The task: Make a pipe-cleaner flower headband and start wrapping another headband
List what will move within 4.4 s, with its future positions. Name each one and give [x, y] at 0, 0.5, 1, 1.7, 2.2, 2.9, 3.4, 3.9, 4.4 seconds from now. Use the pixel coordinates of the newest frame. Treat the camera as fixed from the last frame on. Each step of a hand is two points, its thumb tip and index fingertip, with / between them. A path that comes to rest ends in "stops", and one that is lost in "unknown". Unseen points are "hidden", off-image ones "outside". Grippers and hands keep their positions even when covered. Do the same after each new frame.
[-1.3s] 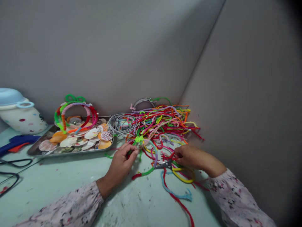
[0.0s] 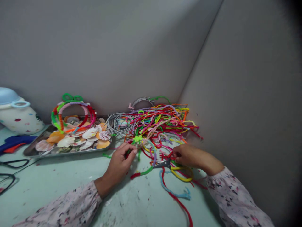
scissors with red and yellow handles: [172, 165] [175, 164] [178, 157] [167, 157] [175, 159] stops
light blue pipe cleaner: [173, 193] [173, 193] [173, 193] [173, 193] [173, 193] [163, 192] [144, 158] [142, 157] [142, 158]
left hand: [136, 150]/[137, 153] [136, 150]/[137, 152] [134, 148]/[135, 149] [131, 149]/[135, 148] [131, 151]/[137, 149] [131, 151]/[136, 150] [144, 163]/[145, 155] [140, 156]/[140, 157] [136, 153]/[137, 158]
right hand: [178, 159]/[178, 160] [183, 158]/[182, 160] [185, 155]/[185, 155] [178, 171]/[176, 172] [167, 170]/[167, 170] [170, 197]/[166, 193] [146, 152]/[147, 154] [148, 159]/[147, 156] [150, 163]/[147, 162]

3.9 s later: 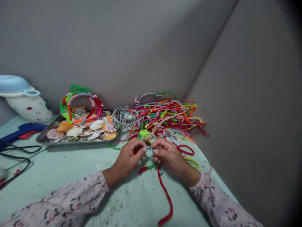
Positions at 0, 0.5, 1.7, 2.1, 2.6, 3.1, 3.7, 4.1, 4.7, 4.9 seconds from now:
light blue pipe cleaner: [150, 149] [149, 150] [149, 151] [150, 150] [151, 153] [151, 151] [151, 156] [151, 159] [157, 162] [170, 141]
long red pipe cleaner: [165, 190] [165, 190] [174, 192] [174, 189] [166, 193] [166, 193] [166, 193] [166, 193] [176, 196] [167, 192]
left hand: [146, 148]/[147, 150] [143, 145]/[143, 150] [146, 148]/[147, 147] [145, 147]/[146, 147] [150, 153]/[151, 149] [148, 150]/[149, 153] [149, 152]/[151, 153] [149, 153]/[150, 155] [142, 143]/[144, 137] [138, 140]/[138, 131]
right hand: [154, 152]/[153, 149] [156, 156]/[152, 154] [153, 156]/[151, 151] [154, 154]/[153, 149] [153, 155]/[151, 151] [155, 154]/[152, 150] [156, 156]/[151, 155] [156, 156]/[152, 156] [165, 162]/[159, 162] [182, 142]/[179, 141]

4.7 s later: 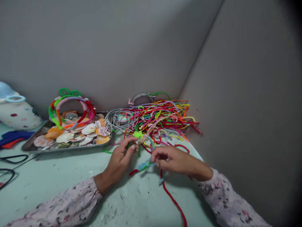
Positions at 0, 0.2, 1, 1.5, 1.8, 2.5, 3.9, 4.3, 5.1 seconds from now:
pipe-cleaner headband with green flower: [141, 136] [139, 133] [143, 135] [143, 136] [145, 136] [144, 142] [142, 138] [136, 130] [141, 139]
light blue pipe cleaner: [152, 164] [164, 142] hidden hidden hidden hidden hidden hidden hidden
long red pipe cleaner: [172, 198] [162, 195] [171, 194] stops
left hand: [135, 146]/[138, 140] [131, 143]/[131, 134] [132, 143]/[130, 140] [133, 144]/[131, 140] [134, 144]/[131, 140] [134, 147]/[134, 142] [134, 145]/[134, 141] [128, 139]/[127, 134] [133, 147]/[133, 143]
right hand: [159, 164]/[153, 164] [175, 143]/[172, 142] [185, 129]/[182, 126] [178, 158]/[174, 159] [179, 160]/[176, 159] [192, 175]/[190, 176] [169, 151]/[166, 148] [158, 151]/[155, 148] [161, 139]/[160, 144]

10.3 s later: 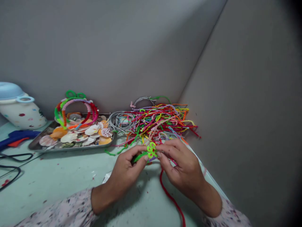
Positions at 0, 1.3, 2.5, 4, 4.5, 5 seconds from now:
pipe-cleaner headband with green flower: [151, 151] [151, 150] [155, 155] [149, 142] [146, 141] [143, 143]
left hand: [148, 156]/[151, 151] [147, 154]/[149, 149] [150, 159]/[155, 154] [144, 147]/[145, 143] [136, 135]/[137, 134] [137, 139]/[140, 138]
right hand: [162, 155]/[155, 149] [159, 160]/[152, 154] [156, 154]/[155, 154] [159, 147]/[156, 143] [159, 145]/[156, 142] [155, 150]/[153, 147]

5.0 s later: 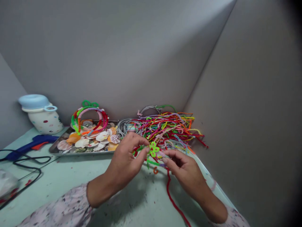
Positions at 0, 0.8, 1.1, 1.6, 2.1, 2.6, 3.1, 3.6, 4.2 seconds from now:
pipe-cleaner headband with green flower: [154, 151] [154, 156] [151, 161] [153, 166] stops
scissors with red and yellow handles: hidden hidden [184, 165] [184, 165] [182, 168] [183, 168] [183, 161] [169, 159] [166, 165]
left hand: [146, 147]/[149, 146] [150, 153]/[150, 156] [146, 140]/[147, 146] [151, 149]/[151, 153] [149, 148]/[149, 151] [148, 147]/[148, 149] [147, 147]/[147, 149] [149, 150]/[149, 152] [152, 151]/[153, 155]
right hand: [163, 158]/[160, 155] [163, 160]/[157, 158] [157, 163]/[155, 167] [185, 158]/[180, 153] [190, 169]/[180, 160] [190, 172]/[179, 161] [188, 165]/[181, 149] [173, 148]/[167, 151] [167, 158]/[157, 154]

